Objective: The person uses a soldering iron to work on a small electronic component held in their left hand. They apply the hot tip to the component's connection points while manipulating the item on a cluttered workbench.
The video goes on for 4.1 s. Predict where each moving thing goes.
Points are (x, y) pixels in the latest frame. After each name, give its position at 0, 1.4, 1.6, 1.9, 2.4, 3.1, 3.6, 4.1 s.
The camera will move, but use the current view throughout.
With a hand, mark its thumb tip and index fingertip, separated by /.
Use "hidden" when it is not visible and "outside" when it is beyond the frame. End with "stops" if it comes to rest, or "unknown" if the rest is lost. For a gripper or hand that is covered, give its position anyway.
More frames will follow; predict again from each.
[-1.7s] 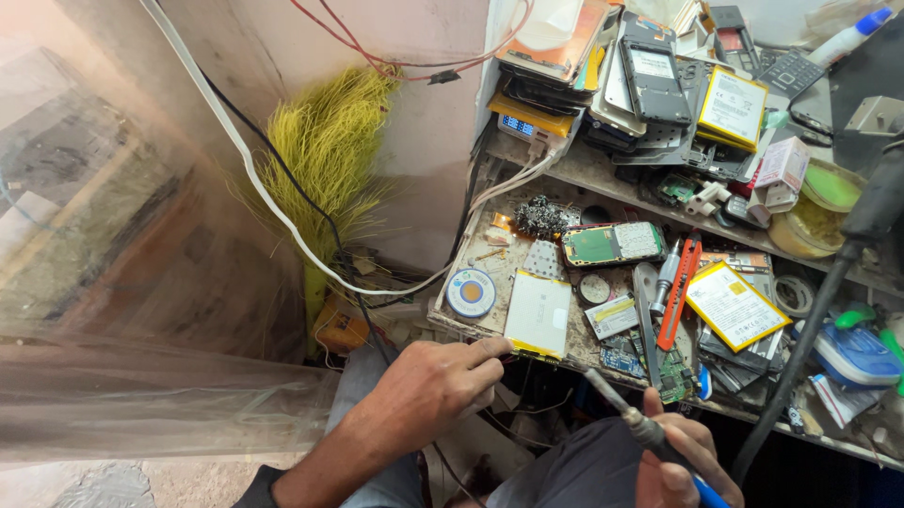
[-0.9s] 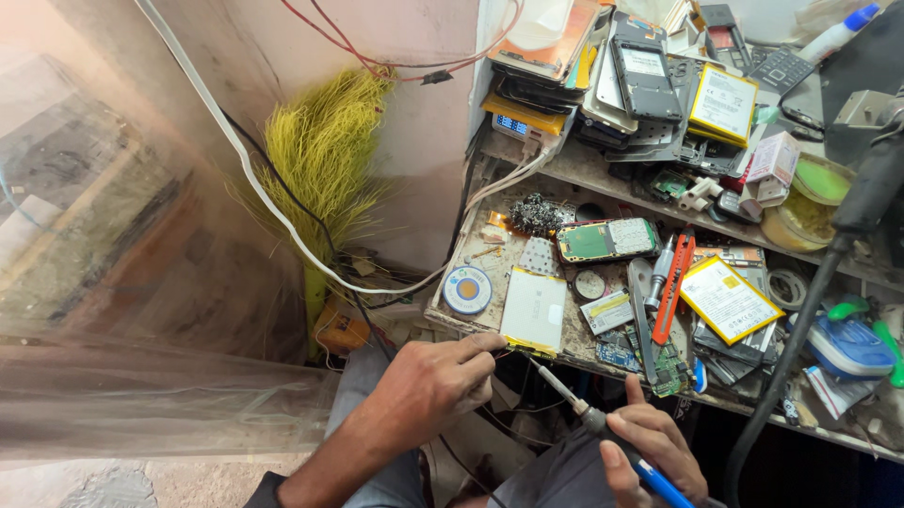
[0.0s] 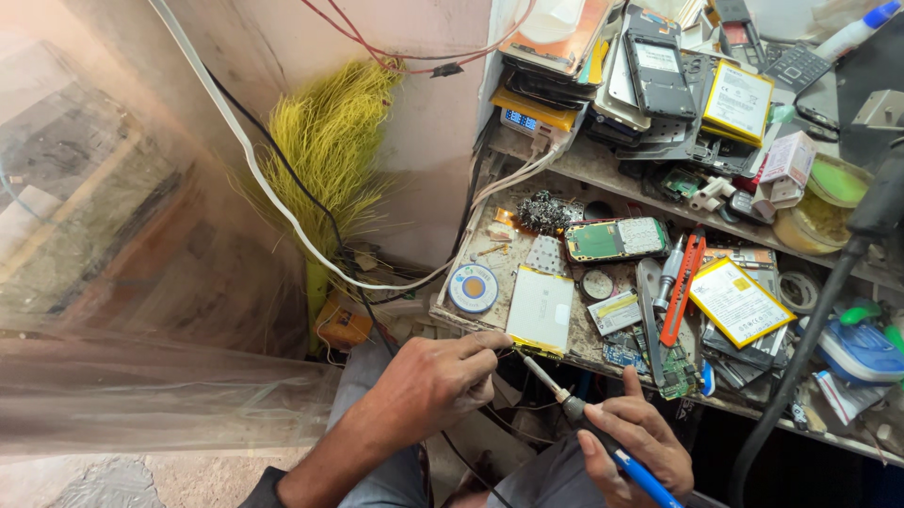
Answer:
blue-handled soldering iron: (579, 412) (582, 413) (582, 413) (582, 411) (592, 415) (657, 451) (542, 453) (604, 427)
thin wire with red tip: (503, 354) (505, 355) (504, 355) (504, 354) (505, 355) (509, 356) (464, 337) (494, 410)
left hand: (486, 380)/(478, 376) (495, 385)/(485, 376) (494, 384)/(486, 375) (494, 386)/(485, 375) (492, 385)/(485, 377) (495, 379)/(483, 377) (437, 337)/(441, 334) (469, 381)/(471, 373)
right hand: (587, 432)/(597, 408) (588, 431)/(600, 407) (585, 431)/(597, 407) (587, 431)/(598, 406) (599, 430)/(610, 406) (697, 492)/(681, 448) (485, 493)/(517, 472) (553, 456)/(575, 442)

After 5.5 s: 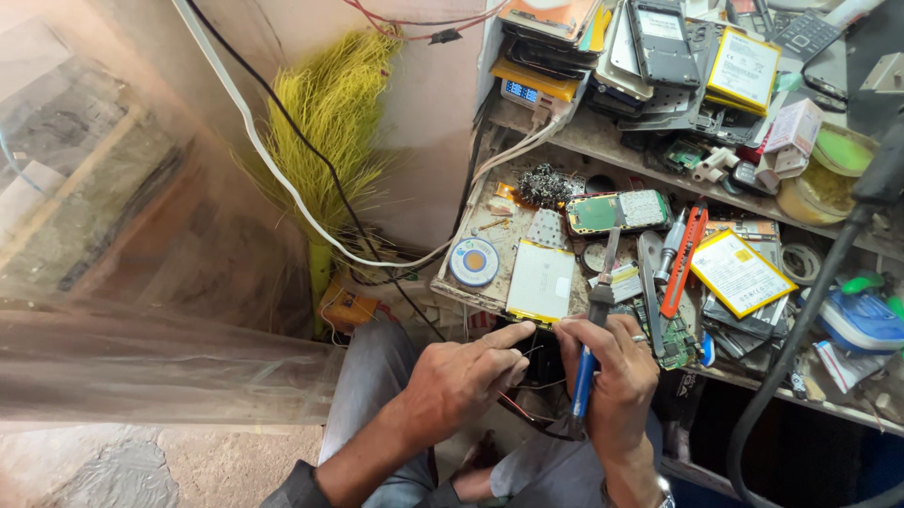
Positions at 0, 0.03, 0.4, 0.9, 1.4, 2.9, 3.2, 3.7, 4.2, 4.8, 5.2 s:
blue-handled soldering iron: (597, 313) (597, 313) (642, 345) (610, 339) (560, 310) (623, 417) (612, 406) stops
thin wire with red tip: (511, 404) (511, 403) (508, 392) (503, 395) (510, 397) (516, 394) (516, 393) (517, 392) stops
right hand: (559, 327)/(570, 319) (558, 325)/(571, 317) (609, 346)/(635, 319) (594, 347)/(617, 321) (552, 313)/(561, 290) (647, 436)/(639, 404) (628, 416)/(625, 396) stops

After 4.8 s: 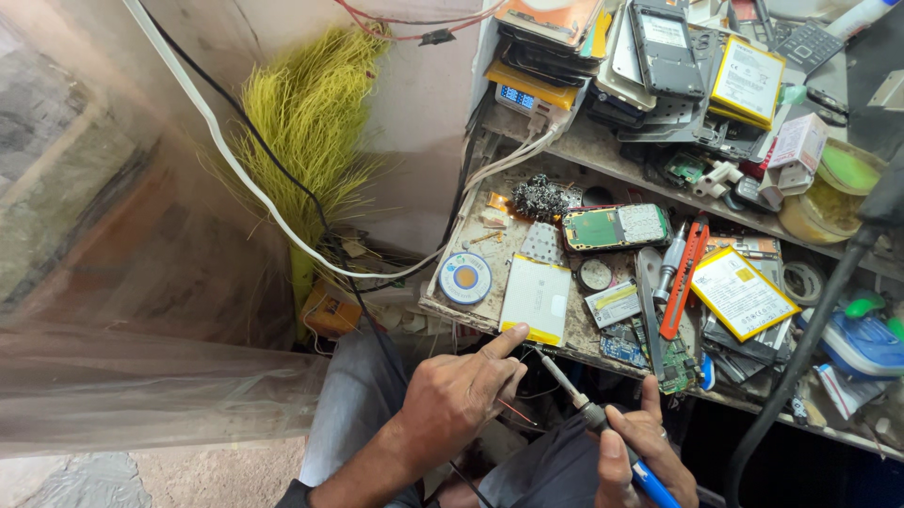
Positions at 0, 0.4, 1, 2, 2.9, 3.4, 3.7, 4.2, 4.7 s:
left hand: (519, 376)/(507, 368) (521, 375)/(509, 364) (514, 376)/(514, 352) (512, 379)/(510, 364) (514, 380)/(509, 368) (517, 376)/(509, 366) (518, 378)/(509, 365) (511, 380)/(515, 351) (517, 376)/(515, 350)

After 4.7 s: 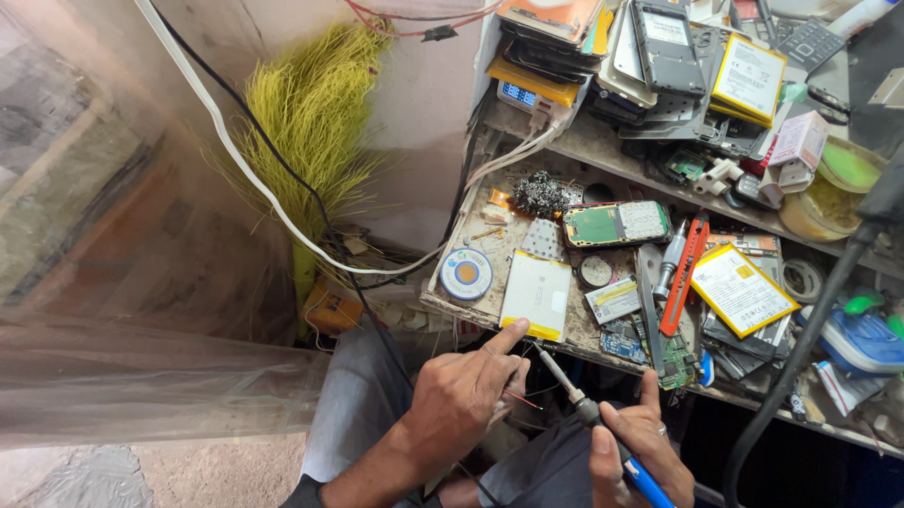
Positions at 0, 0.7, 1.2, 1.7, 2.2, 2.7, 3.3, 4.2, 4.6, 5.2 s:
blue-handled soldering iron: (592, 415) (593, 416) (591, 414) (591, 413) (645, 430) (638, 418) (636, 404) stops
left hand: (518, 373)/(517, 347) (520, 371)/(512, 359) stops
right hand: (603, 425)/(607, 405) (605, 426)/(609, 406) (603, 424)/(609, 405) (604, 422)/(609, 403) (657, 456)/(665, 430) (646, 437)/(651, 415) (645, 413)/(650, 398) (655, 410)/(651, 401) (652, 408)/(646, 401) (648, 407)/(647, 398)

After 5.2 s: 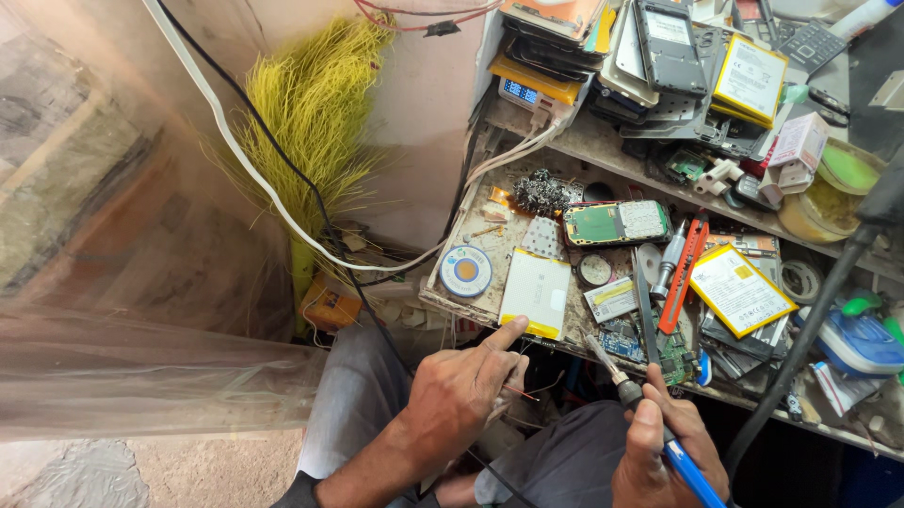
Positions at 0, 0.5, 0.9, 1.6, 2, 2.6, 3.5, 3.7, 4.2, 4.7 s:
blue-handled soldering iron: (634, 398) (635, 397) (637, 398) (638, 397) (634, 464) (646, 398) (653, 416) (623, 441) (705, 437) (687, 430)
right hand: (646, 405)/(645, 396) (645, 404)/(644, 395) (650, 406)/(645, 397) (650, 405)/(649, 396) (633, 456)/(644, 456) (664, 403)/(656, 394) (663, 428)/(672, 403) (623, 455)/(625, 440) (752, 439)/(712, 425) (726, 441)/(695, 425)

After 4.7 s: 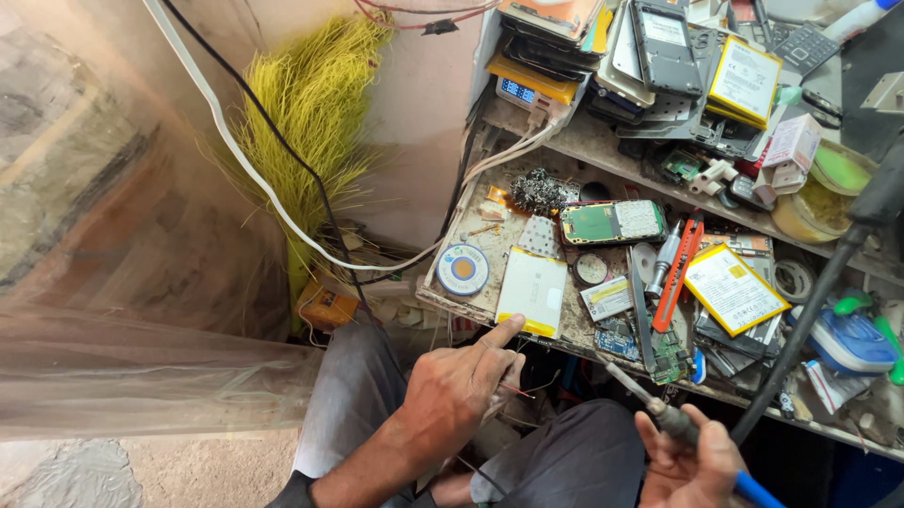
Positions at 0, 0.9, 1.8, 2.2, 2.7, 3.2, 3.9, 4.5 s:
blue-handled soldering iron: (678, 426) (588, 405) (621, 387) (618, 385) (558, 415) (548, 406) (543, 409) (531, 392)
red utility knife: (678, 272) (678, 272) (678, 272) (678, 272) (678, 272) (678, 272) (722, 284) (649, 368)
thin wire with red tip: (511, 389) (490, 411) (420, 419) (448, 390) (506, 405) (496, 414) (499, 421) (528, 435)
left hand: (515, 375)/(507, 358) (489, 424)/(498, 408) (420, 431)/(434, 423) (473, 412)/(474, 412) (512, 417)/(517, 416) (545, 416)/(534, 417) (542, 419)/(525, 420) (537, 410)/(515, 411)
right hand: (715, 436)/(686, 421) (560, 451)/(576, 413) (577, 459)/(605, 392) (608, 436)/(610, 413) (561, 445)/(557, 425) (552, 436)/(553, 422) (720, 309)/(747, 320) (623, 361)/(630, 343)

